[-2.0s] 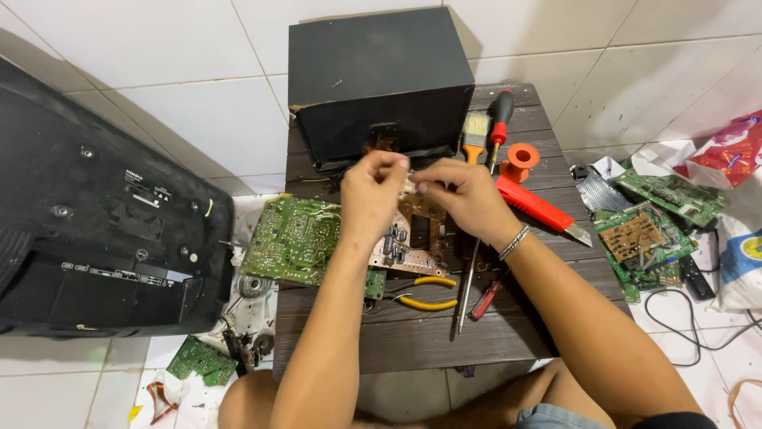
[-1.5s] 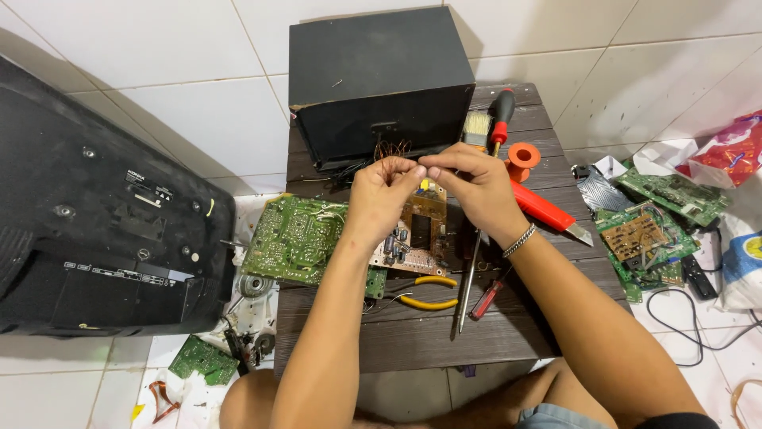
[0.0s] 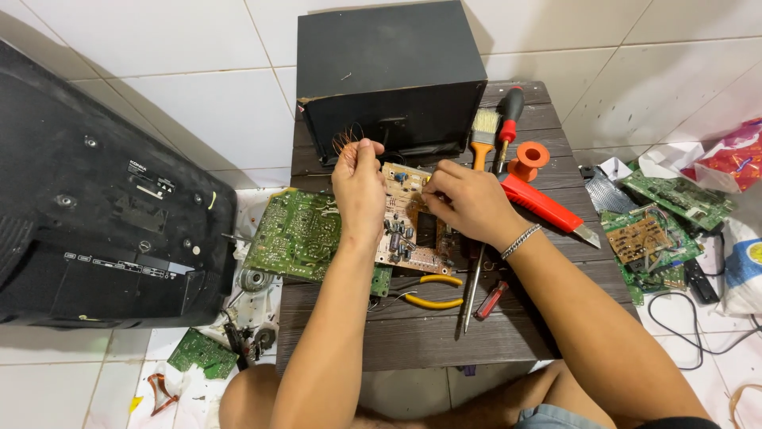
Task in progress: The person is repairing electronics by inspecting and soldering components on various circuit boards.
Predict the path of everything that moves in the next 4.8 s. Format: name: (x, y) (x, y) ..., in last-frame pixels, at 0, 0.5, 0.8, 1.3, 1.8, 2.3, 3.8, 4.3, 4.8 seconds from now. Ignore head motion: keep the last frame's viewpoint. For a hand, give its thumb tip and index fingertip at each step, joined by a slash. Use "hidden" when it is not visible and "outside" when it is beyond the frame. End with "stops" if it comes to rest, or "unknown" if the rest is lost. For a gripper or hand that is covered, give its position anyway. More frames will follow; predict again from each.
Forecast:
thin copper wire: (348, 142) (344, 141) (340, 140) (335, 140) (349, 140) (346, 140) (346, 139) (344, 140) (372, 170)
left hand: (365, 144)/(383, 152) (359, 143)/(377, 151) (355, 145)/(372, 154) (352, 140)/(372, 148) (366, 142)/(384, 154) (363, 142)/(382, 152) (363, 142)/(382, 152) (360, 143)/(379, 153) (386, 189)/(370, 199)
right hand: (430, 196)/(438, 195) (433, 202)/(440, 196) (429, 196)/(435, 193) (426, 197)/(433, 195) (424, 200)/(429, 198) (424, 205)/(431, 201) (416, 207)/(417, 206) (413, 206)/(419, 209) (415, 208)/(421, 212)

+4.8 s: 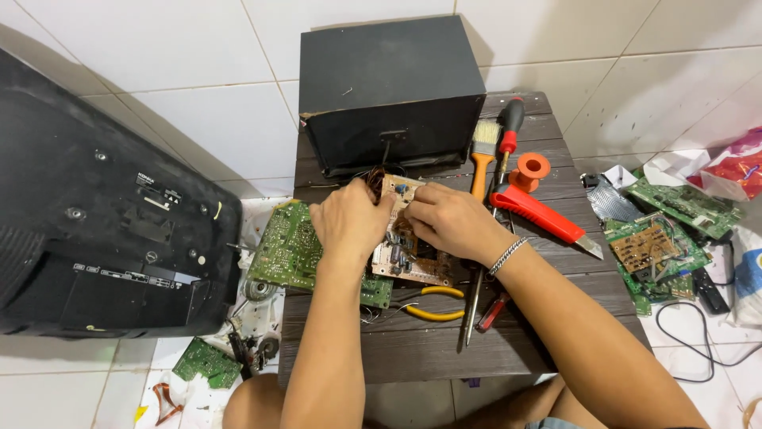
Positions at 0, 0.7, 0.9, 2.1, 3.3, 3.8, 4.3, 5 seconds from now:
brown circuit board with green underside: (412, 234) (412, 226) (414, 225) (434, 214) (440, 233) (445, 217) (440, 226) (440, 213)
thin copper wire: (374, 180) (382, 165) (384, 160) (406, 151) hidden hidden hidden hidden
left hand: (388, 199)/(372, 208) (400, 187)/(390, 207) (404, 180)/(396, 204) (415, 190)/(418, 180) (437, 412)/(446, 335) (461, 243)/(449, 200) (458, 206)/(455, 210) (453, 180)/(450, 183)
right hand: (416, 217)/(423, 221) (426, 213)/(421, 210) (428, 208)/(424, 207) (467, 185)/(453, 186) (474, 181)/(476, 187) (513, 138)/(502, 146) outside (463, 208)/(458, 192)

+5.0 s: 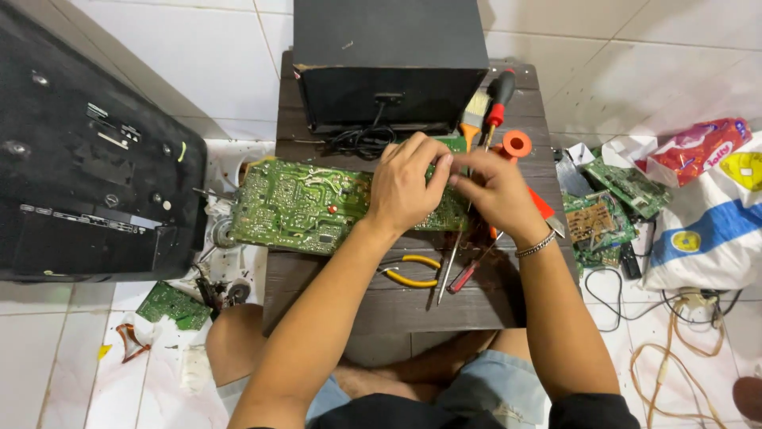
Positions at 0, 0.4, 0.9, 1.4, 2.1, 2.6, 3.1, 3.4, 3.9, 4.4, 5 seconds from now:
brown circuit board with green underside: (435, 187) (434, 184) (437, 182) (443, 179) (434, 115) (424, 119) (412, 108) (426, 120) (427, 123) (461, 151) (466, 161)
left hand: (451, 157)/(447, 159) (440, 199)/(433, 154) (439, 197)/(431, 140) (444, 201)/(416, 104) (420, 129)/(387, 109) (413, 120)/(376, 115) (407, 116)/(370, 110) (404, 120)/(371, 106) (424, 128)/(388, 122) (433, 187)/(445, 154) (447, 172)/(446, 165)
right hand: (452, 181)/(450, 166) (477, 151)/(474, 161) (699, 100)/(677, 117) outside/(713, 210) (461, 282)/(453, 292) (440, 157)/(454, 130) (393, 225)/(377, 215) (395, 324)/(379, 319) (462, 141)/(463, 126) (462, 165)/(455, 161) (463, 176)/(455, 177)

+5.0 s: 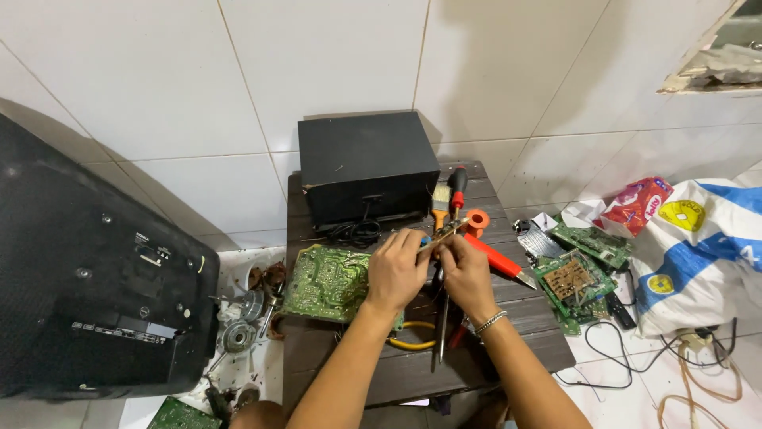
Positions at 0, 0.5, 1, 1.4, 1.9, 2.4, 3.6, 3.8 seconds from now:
brown circuit board with green underside: (442, 237) (436, 243) (441, 262) (442, 266) (423, 240) (419, 244) (436, 261) (437, 257)
left hand: (429, 247)/(427, 242) (423, 258)/(419, 255) (423, 272)/(432, 264) (422, 273)/(432, 267) (401, 261)/(408, 250) (403, 256)/(409, 253) (430, 276)/(429, 262) (429, 258)/(429, 256)
right hand: (442, 249)/(437, 251) (436, 260)/(434, 263) (510, 224)/(503, 217) (503, 210)/(496, 215) (629, 245)/(606, 239) (487, 281)/(474, 261) (452, 265)/(443, 253) (452, 265)/(447, 252)

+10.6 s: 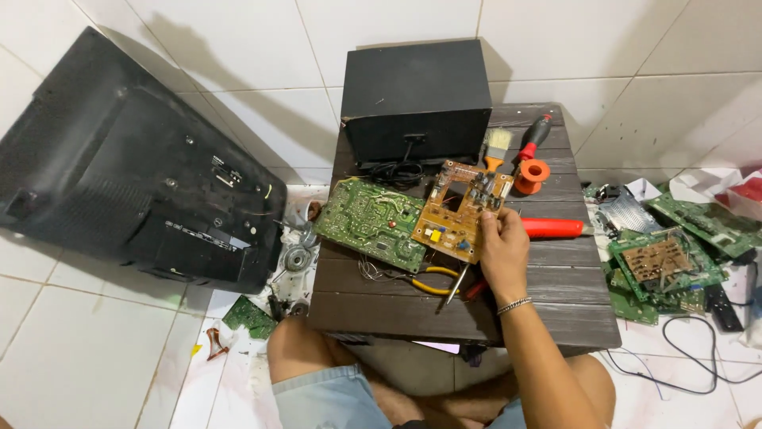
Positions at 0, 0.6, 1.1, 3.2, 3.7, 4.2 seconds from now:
brown circuit board with green underside: (461, 211) (456, 209) (461, 213) (456, 208) (443, 219) (437, 213)
right hand: (487, 216)/(486, 216) (482, 215)/(482, 215) (486, 215)/(488, 217) (482, 214)/(482, 214) (486, 222)/(474, 213) (464, 201)/(455, 203)

